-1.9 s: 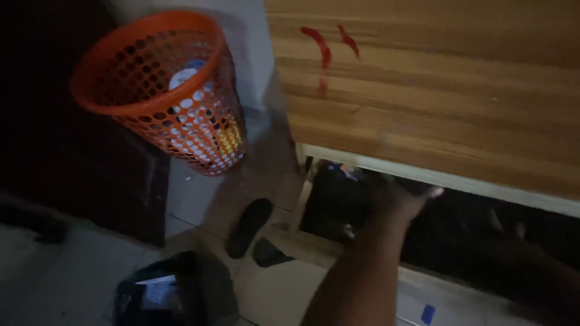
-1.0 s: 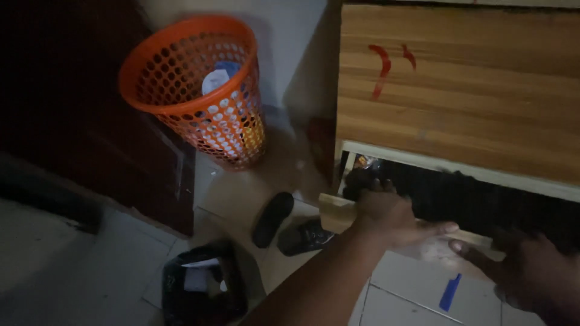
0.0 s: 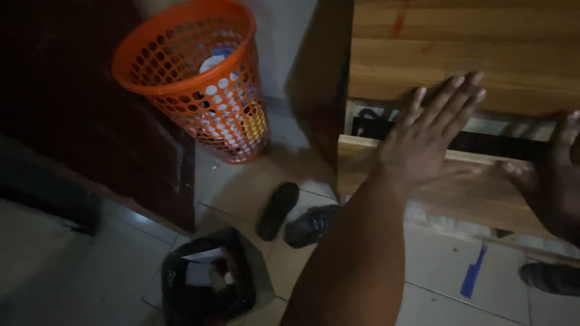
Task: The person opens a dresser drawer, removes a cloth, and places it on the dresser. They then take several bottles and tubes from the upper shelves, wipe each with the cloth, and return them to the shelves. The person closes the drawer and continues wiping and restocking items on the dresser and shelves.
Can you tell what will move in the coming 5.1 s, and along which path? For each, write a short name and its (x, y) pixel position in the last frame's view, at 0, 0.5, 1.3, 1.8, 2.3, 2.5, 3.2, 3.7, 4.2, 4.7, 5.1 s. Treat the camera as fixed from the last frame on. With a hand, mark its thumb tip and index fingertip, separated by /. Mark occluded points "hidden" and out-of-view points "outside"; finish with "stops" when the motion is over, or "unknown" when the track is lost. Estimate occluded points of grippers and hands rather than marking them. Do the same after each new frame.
wooden drawer with dark contents: (462, 190) (463, 178) (464, 163) (551, 163) (551, 163) (551, 163) (551, 163) (551, 163) (551, 163) (551, 163) hidden
left hand: (477, 176)/(475, 95) (464, 152)/(489, 115) (455, 135)/(483, 117) (457, 148)/(496, 107) outside outside outside outside outside outside outside
right hand: (506, 164)/(567, 112) (501, 165)/(544, 129) (482, 176)/(547, 126) (528, 206)/(570, 128) outside outside outside outside outside outside outside

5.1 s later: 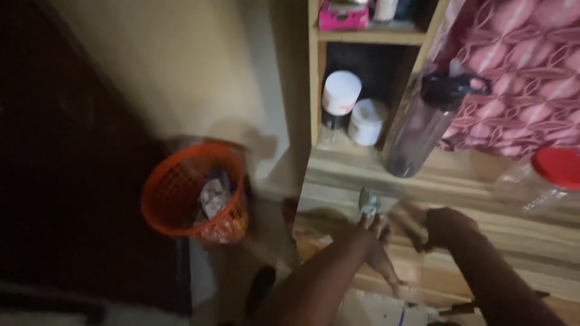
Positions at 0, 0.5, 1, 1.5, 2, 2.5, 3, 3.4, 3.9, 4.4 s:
left hand: (393, 285)/(383, 232) (399, 255)/(407, 235) (480, 239)/(478, 225) outside outside outside outside outside outside outside
right hand: (426, 254)/(430, 229) (417, 235)/(428, 233) (508, 234)/(535, 220) outside outside outside outside outside outside outside

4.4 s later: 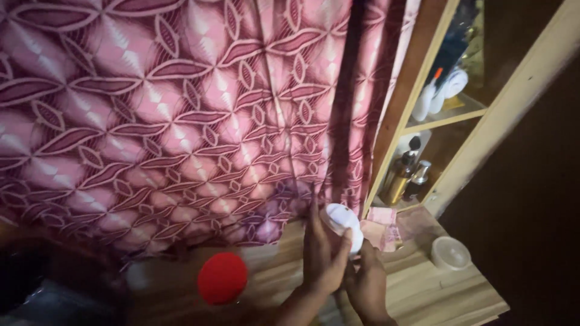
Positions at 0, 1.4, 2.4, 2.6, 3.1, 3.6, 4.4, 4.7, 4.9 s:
white lotion bottle with pink label: (342, 231) (336, 219) (317, 234) stops
pink banknote: (381, 230) (381, 230) (378, 257) (380, 273) (376, 273) (368, 283) (377, 295) (351, 308) outside
brownish banknote: (415, 222) (415, 222) (415, 222) (415, 222) (415, 222) (393, 264) (424, 264) outside outside
left hand: (349, 231)/(316, 201) (339, 234)/(316, 200) (358, 257)/(355, 240) (367, 275)/(361, 271) (362, 257)/(364, 266) (363, 275)/(357, 269) (370, 292)/(369, 275) (352, 291)/(364, 296) (349, 315)/(366, 319)
right hand: (344, 260)/(353, 239) (332, 253)/(331, 237) (391, 270)/(389, 254) (399, 282)/(399, 261) (397, 269)/(391, 259) (388, 266)/(395, 258) (450, 262)/(454, 243) (394, 304)/(399, 277) outside/(394, 312)

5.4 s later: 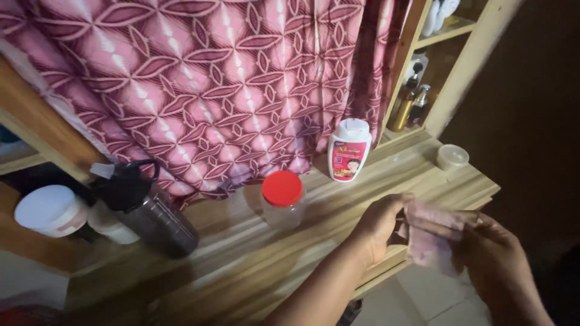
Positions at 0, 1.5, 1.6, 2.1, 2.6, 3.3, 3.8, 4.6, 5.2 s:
pink banknote: (430, 240) (411, 273) (400, 274) (386, 285) (399, 299) (411, 268) (381, 277) hidden hidden
brownish banknote: (435, 235) (432, 278) (420, 280) (406, 293) (422, 311) (429, 279) (393, 284) hidden hidden
wooden drawer with orange-brown front: (399, 258) (399, 258) (399, 258) (461, 262) (462, 270) (458, 281) (448, 272) (448, 272) (448, 261)
left hand: (409, 200)/(419, 207) (402, 281)/(381, 265) (391, 284)/(367, 269) (364, 290)/(329, 283) (362, 300)/(341, 288) (381, 274)/(372, 274) (377, 288)/(374, 282) (390, 279)/(376, 258) (389, 295)/(378, 238)
right hand: (459, 229)/(450, 221) (428, 273)/(423, 262) (419, 279)/(412, 262) (414, 278)/(411, 272) (420, 275)/(405, 269) (419, 265)/(414, 259) (392, 282)/(393, 278) (410, 273)/(399, 267) (403, 290)/(392, 242)

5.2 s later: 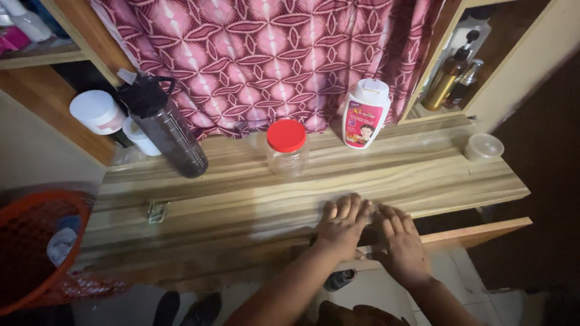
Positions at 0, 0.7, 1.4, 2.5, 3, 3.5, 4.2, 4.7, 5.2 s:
wooden drawer with orange-brown front: (430, 242) (422, 225) (419, 220) hidden hidden hidden hidden hidden hidden
gold pump bottle: (445, 82) (445, 82) (445, 82) (445, 82) (445, 82) (466, 65) (462, 85) (448, 115) (449, 77)
left hand: (361, 256)/(367, 202) (361, 225)/(367, 202) (350, 239)/(365, 199) (456, 101)/(463, 85) (500, 38)/(485, 33) (473, 82)/(463, 48) (441, 119)/(429, 101) (455, 123)/(447, 103) (456, 115)/(448, 101)
right hand: (374, 253)/(376, 208) (364, 231)/(376, 200) (365, 229)/(374, 190) (459, 131)/(466, 109) (512, 57)/(513, 44) (472, 41)/(486, 18) (479, 61)/(494, 42) (453, 97)/(471, 81) (456, 67)/(470, 47)

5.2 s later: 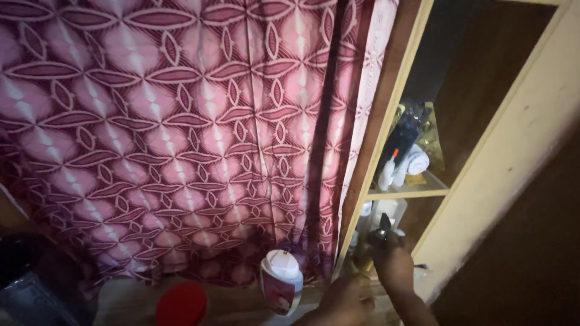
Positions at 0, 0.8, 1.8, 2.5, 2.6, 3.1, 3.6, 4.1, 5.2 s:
left hand: (374, 303)/(368, 282) (503, 49)/(502, 38) outside outside outside outside outside outside outside
right hand: (371, 247)/(383, 229) (506, 102)/(514, 93) outside outside outside outside outside outside outside

